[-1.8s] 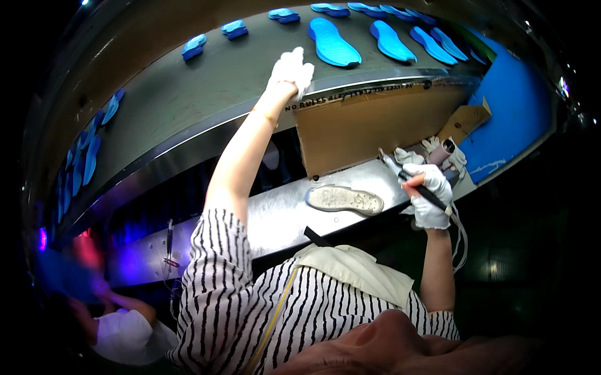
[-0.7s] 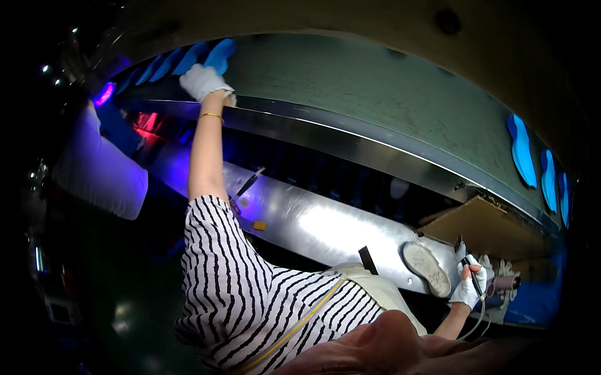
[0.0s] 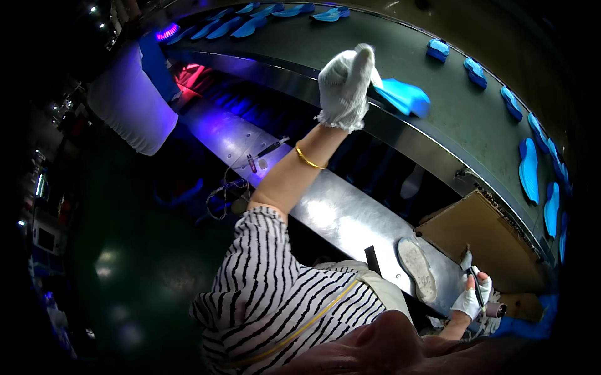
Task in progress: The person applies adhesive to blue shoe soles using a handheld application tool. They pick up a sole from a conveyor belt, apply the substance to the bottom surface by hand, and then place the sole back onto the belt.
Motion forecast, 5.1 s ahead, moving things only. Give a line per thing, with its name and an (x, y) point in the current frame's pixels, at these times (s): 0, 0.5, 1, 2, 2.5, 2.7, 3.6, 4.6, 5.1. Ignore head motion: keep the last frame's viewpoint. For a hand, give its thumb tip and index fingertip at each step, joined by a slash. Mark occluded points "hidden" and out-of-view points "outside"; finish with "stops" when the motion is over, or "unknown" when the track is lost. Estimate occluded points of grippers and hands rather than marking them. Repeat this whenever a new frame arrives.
blue shoe sole: (399, 97) (439, 268) (458, 291) (453, 281) (503, 258) (512, 259) (481, 267) (479, 263) (462, 295)
black adhesive brush with hose: (473, 279) (466, 298) (464, 279) (428, 308) (445, 298) (438, 301) (436, 296) (464, 300) (453, 304)
left hand: (364, 58)/(371, 74) (441, 191)/(459, 223) (442, 230)/(457, 254) (433, 241)/(440, 267) (438, 197)/(476, 231) (439, 193)/(481, 225) (480, 242)/(465, 251) (457, 201)/(465, 230) (451, 249)/(455, 268)
right hand: (470, 277)/(479, 272) (462, 292)/(472, 289) (459, 269)/(469, 270) (423, 300)/(429, 301) (435, 293)/(441, 293) (430, 294)/(437, 292) (422, 296)/(428, 294) (458, 293)/(465, 293) (454, 293)/(461, 294)

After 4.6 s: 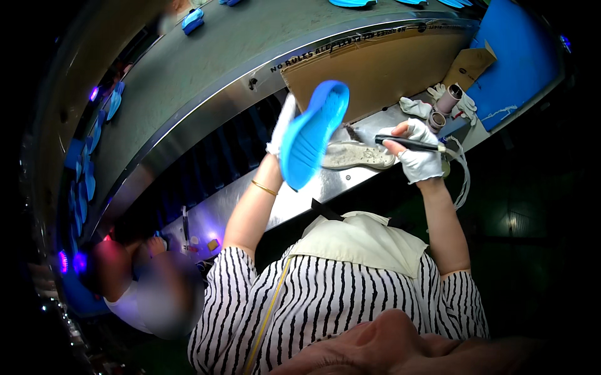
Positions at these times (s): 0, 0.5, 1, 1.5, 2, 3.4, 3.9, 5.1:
blue shoe sole: (314, 134) (363, 155) (352, 138) (364, 125) (353, 98) (385, 133) (383, 141) (384, 128)
black adhesive brush with hose: (399, 142) (394, 155) (384, 165) (405, 151) (383, 174) (392, 163) (404, 155) (434, 114)
left hand: (290, 99)/(329, 101) (340, 125)/(368, 127) (325, 113)/(363, 113) (322, 121)/(370, 119) (319, 108)/(362, 97) (374, 109)/(381, 122) (381, 114)/(386, 128) (356, 118)/(394, 126)
right hand: (385, 144)/(392, 135) (382, 148)/(389, 141) (374, 163)/(378, 156) (394, 149)/(399, 147) (371, 174)/(375, 168) (380, 177)/(381, 172) (396, 167)/(399, 165) (411, 105)/(413, 107)

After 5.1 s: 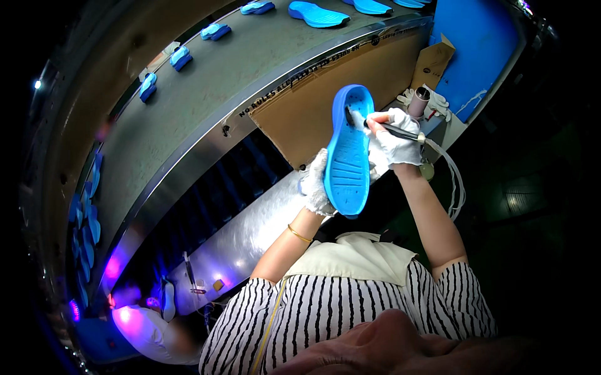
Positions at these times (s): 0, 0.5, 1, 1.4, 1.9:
blue shoe sole: (349, 150) (337, 148) (329, 136) (263, 52) (263, 52)
black adhesive brush with hose: (388, 128) (368, 148) (378, 160) (383, 159) (341, 178)
left hand: (318, 149)/(357, 147) (304, 145)/(342, 143) (298, 131)/(331, 126) (238, 70)/(223, 62) (210, 96)/(198, 95)
right hand: (364, 125)/(366, 127) (358, 151)/(361, 146) (370, 161)/(370, 156) (372, 164)/(375, 156) (346, 174)/(345, 173)

